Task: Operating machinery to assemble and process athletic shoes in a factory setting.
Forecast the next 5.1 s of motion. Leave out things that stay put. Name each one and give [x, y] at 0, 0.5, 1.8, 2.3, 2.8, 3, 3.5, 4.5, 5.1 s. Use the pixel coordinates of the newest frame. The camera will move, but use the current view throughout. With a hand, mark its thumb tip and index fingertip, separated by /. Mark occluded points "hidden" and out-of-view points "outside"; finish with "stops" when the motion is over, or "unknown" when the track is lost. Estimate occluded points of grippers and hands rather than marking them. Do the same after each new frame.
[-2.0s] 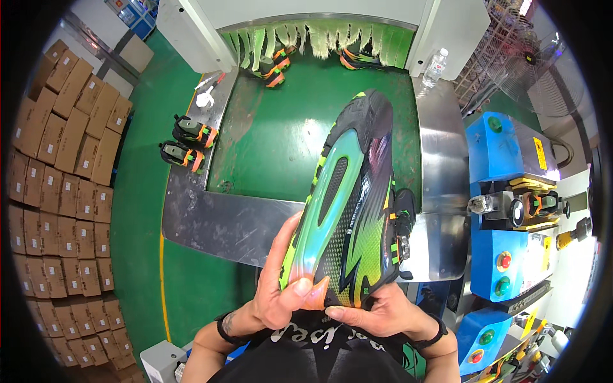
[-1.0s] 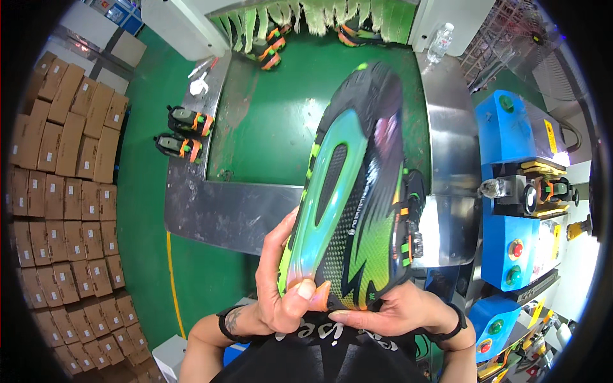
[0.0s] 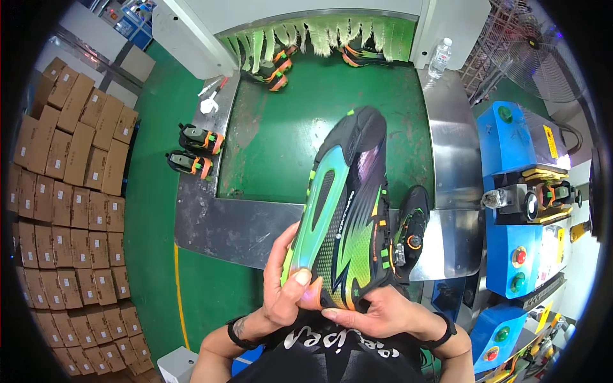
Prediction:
black and green sneaker with orange heel: [345, 213] [344, 216] [361, 223] [357, 218] [354, 199] [340, 223] [326, 227] [352, 237] outside
black and green sneaker with orange heel: [412, 230] [412, 230] [412, 230] [412, 230] [412, 230] [412, 230] [415, 233] [523, 333] outside
left hand: [304, 271]/[302, 221] [303, 273]/[299, 225] [326, 304]/[311, 230] [320, 304]/[310, 234] [328, 254]/[318, 224] [331, 274]/[332, 255] [359, 276]/[357, 245] [315, 241]/[325, 215] [313, 363]/[365, 357]
right hand: [330, 316]/[324, 301] [330, 316]/[321, 300] [346, 332]/[339, 312] [345, 331]/[339, 316] [345, 266]/[354, 262] [341, 270]/[344, 267] [392, 275]/[408, 260] [411, 328]/[416, 329] outside

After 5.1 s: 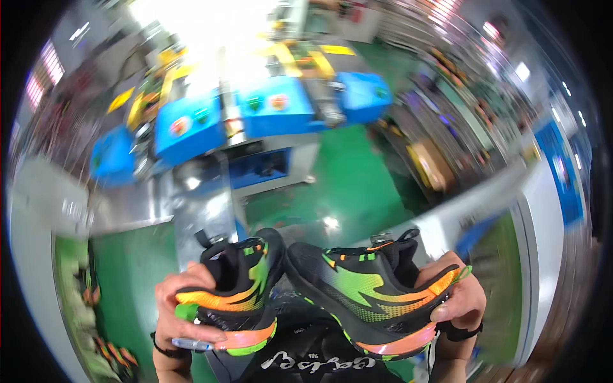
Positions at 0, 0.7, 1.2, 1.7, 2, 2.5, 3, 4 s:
black and green sneaker with orange heel: [239, 292] [473, 292] [472, 278] hidden hidden hidden hidden hidden
black and green sneaker with orange heel: [374, 297] [493, 341] hidden hidden hidden hidden hidden hidden
black and green sneaker on a last: [88, 287] [88, 287] [88, 287] [88, 287] [88, 287] [95, 278] [144, 290] [145, 272]
left hand: [225, 339]/[204, 296] [435, 318]/[450, 315] [426, 312]/[445, 299] [193, 313]/[184, 309] [170, 344]/[164, 349] [176, 349]/[168, 353] [161, 342]/[176, 332] [141, 291]/[153, 269]
right hand: [425, 323]/[420, 300] [448, 355]/[452, 360] [422, 337]/[435, 316] [204, 303]/[201, 299] [150, 300]/[148, 293] [94, 281]/[86, 273] [137, 285]/[139, 271] [157, 271]/[148, 243]

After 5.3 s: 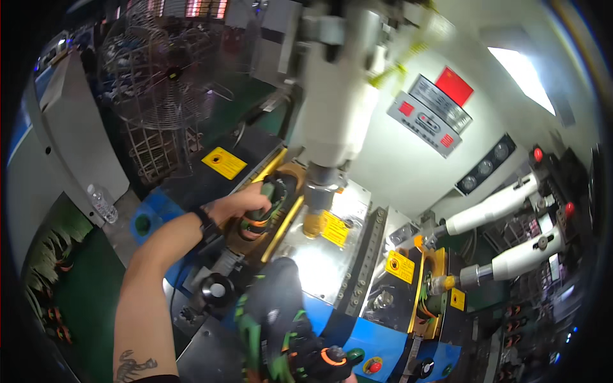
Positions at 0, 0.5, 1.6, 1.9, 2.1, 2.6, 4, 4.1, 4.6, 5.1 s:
black and green sneaker on a last: [283, 326] [262, 232] [274, 210] [266, 210] [260, 205] [260, 205] [260, 205] [260, 205] hidden hidden
black and green sneaker on a last: [262, 207] [127, 217] [193, 357] [191, 345] [183, 353] [183, 353] hidden hidden hidden outside
left hand: [271, 204]/[275, 193] [105, 271]/[108, 256] outside/[194, 359] [194, 366]/[185, 341] [180, 321]/[166, 300] [184, 301]/[173, 282] unknown
right hand: outside/[323, 359] [282, 236]/[282, 232] [271, 200]/[286, 198] [258, 197]/[283, 196] [234, 217]/[256, 203] [180, 275]/[191, 250] unknown

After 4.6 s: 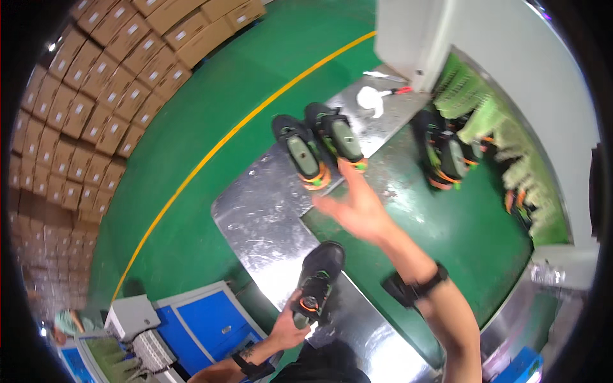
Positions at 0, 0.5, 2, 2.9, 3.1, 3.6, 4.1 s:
black and green sneaker on a last: [317, 282] [309, 293] outside outside outside hidden hidden
black and green sneaker on a last: [337, 137] [348, 242] [145, 370] [131, 379] [131, 379] hidden hidden
left hand: [309, 324]/[297, 291] [301, 331]/[295, 297] outside unknown
right hand: [320, 201]/[343, 160] [376, 271]/[375, 241] [142, 370]/[132, 361] outside unknown

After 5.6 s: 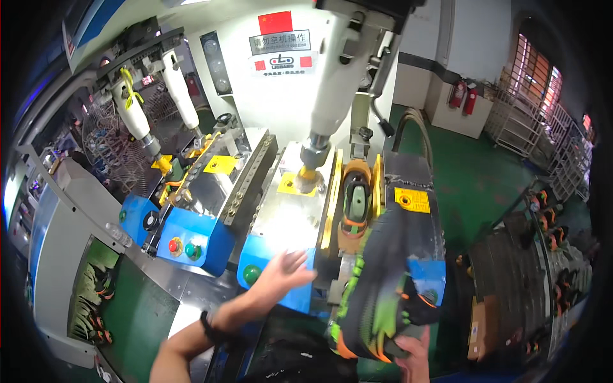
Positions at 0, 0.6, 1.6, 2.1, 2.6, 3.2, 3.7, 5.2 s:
black and green sneaker on a last: [194, 158] [194, 158] [194, 158] [194, 158] [194, 158] [194, 158] hidden [172, 176]
black and green sneaker on a last: [378, 287] [440, 307] [352, 200] [346, 195] stops
black and green sneaker on a last: [355, 203] [361, 199] [203, 342] [208, 328] [166, 347] [130, 334] hidden hidden
black and green sneaker on a last: [107, 285] [107, 285] [107, 285] [107, 285] [107, 285] [107, 285] [112, 288] [187, 245]
left hand: [309, 272]/[297, 245] [361, 203]/[366, 193] [188, 367]/[187, 360] [185, 341]/[191, 333] [180, 363]/[169, 360] [146, 351]/[136, 347] [144, 357]/[137, 355] [195, 187]/[195, 178]
right hand: [397, 336]/[408, 303] [440, 345]/[446, 330] [353, 197]/[369, 186] [222, 265]/[226, 240] [208, 354]/[203, 349] [115, 314]/[107, 298] [115, 285]/[105, 277] [185, 282]/[204, 263]

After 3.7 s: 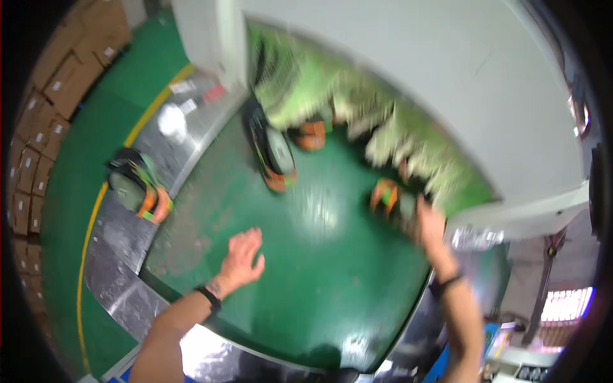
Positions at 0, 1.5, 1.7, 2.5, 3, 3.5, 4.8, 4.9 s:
black and green sneaker on a last: hidden outside outside [420, 358] [406, 376] outside hidden hidden
black and green sneaker on a last: [400, 207] outside outside [468, 381] [468, 379] [472, 380] outside [471, 380]
left hand: [259, 259]/[259, 240] [469, 382]/[477, 372] [480, 380]/[483, 375] [337, 347]/[336, 343] [322, 362]/[328, 356] outside/[359, 376] outside/[424, 382] outside/[423, 382]
right hand: [405, 216]/[423, 192] outside outside [478, 382]/[474, 382] [477, 382]/outside outside outside [481, 378]/[476, 382]

